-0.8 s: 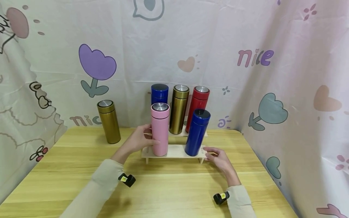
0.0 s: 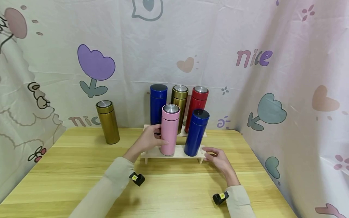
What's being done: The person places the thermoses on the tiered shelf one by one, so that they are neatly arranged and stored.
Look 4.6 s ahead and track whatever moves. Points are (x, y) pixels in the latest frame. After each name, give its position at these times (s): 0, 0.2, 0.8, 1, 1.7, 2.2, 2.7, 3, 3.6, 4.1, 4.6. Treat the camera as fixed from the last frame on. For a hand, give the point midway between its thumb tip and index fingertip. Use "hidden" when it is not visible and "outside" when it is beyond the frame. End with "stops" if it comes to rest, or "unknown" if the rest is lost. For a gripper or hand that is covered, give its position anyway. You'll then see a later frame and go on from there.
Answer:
left hand: (164, 136) (166, 137) (169, 137) (169, 137) (169, 138) (170, 138) (169, 136) (166, 135) (145, 135) (119, 134) (99, 133)

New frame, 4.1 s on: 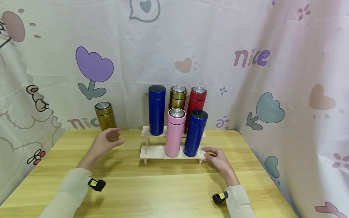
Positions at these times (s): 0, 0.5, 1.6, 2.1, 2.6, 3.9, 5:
gold thermos: (107, 122) (107, 122) (107, 124) (106, 124) (108, 126) (122, 124) (138, 128)
left hand: (118, 136) (98, 135) (100, 128) (101, 129) (101, 131) (117, 131) (133, 135)

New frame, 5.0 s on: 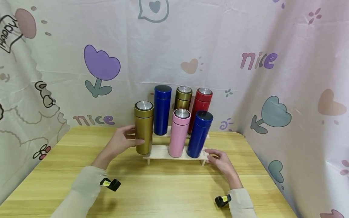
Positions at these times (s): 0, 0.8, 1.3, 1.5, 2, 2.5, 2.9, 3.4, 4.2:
gold thermos: (144, 128) (155, 129) (158, 130) (159, 131) stops
left hand: (138, 134) (148, 135) (151, 136) (153, 137) stops

